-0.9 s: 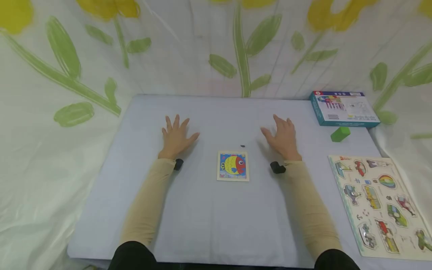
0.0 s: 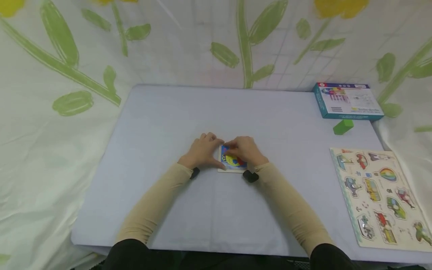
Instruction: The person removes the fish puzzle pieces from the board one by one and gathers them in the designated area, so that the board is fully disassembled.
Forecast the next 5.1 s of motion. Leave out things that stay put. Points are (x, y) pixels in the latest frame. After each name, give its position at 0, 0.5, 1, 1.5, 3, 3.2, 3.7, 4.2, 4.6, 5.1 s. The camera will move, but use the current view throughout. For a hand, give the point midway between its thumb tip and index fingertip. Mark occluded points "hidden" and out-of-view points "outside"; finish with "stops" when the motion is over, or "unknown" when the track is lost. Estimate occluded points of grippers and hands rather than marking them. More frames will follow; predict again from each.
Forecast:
blue corner puzzle piece: (225, 150) (226, 149) (227, 149) (226, 148) (266, 148) stops
blue, yellow and red edge puzzle piece: hidden hidden hidden hidden (233, 150) (233, 150) (234, 150) (234, 150) (234, 147) (272, 139)
right hand: (221, 149) (222, 149) (222, 149) (221, 149) (231, 150) (231, 151) (230, 151) (229, 149) (229, 148) (268, 139)

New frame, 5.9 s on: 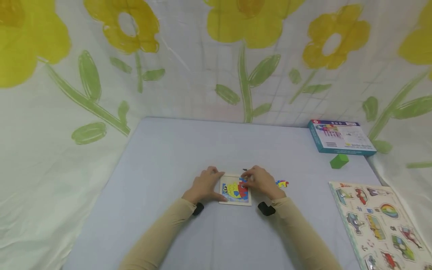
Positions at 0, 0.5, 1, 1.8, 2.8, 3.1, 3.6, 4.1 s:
blue corner puzzle piece with red patch: (244, 180) (243, 180) (243, 179) (290, 176) (299, 186) stops
fish tail puzzle piece: (226, 189) (226, 189) (226, 189) (226, 189) (226, 187) (227, 187) (246, 177) (267, 195)
right hand: (241, 182) (239, 182) (241, 178) (277, 176) (223, 188) (223, 189) (245, 178) (265, 195)

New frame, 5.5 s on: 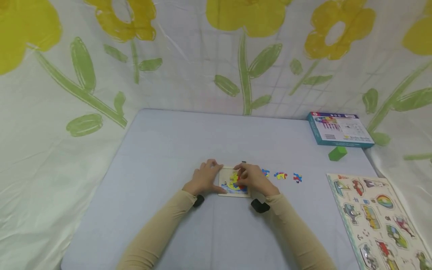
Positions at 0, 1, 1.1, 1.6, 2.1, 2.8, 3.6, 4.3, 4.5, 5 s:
yellow fish body puzzle piece: (236, 178) hidden hidden (283, 190) stops
red fish head puzzle piece: (242, 182) (242, 182) (242, 182) (242, 181) (255, 174) (299, 196) stops
light blue patterned corner puzzle piece: (225, 188) (225, 188) (225, 188) (225, 188) (225, 188) (225, 188) (226, 188) (260, 186) (267, 204) (263, 205)

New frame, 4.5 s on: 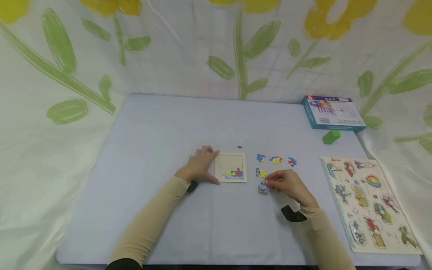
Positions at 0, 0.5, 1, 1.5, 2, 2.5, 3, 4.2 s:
blue and yellow fish belly puzzle piece: (230, 175) (230, 175) (228, 174) (229, 173) (279, 186) (280, 191) stops
right hand: (262, 182) (243, 175) (226, 176) (227, 173) (274, 183) (259, 179) (236, 176) unknown

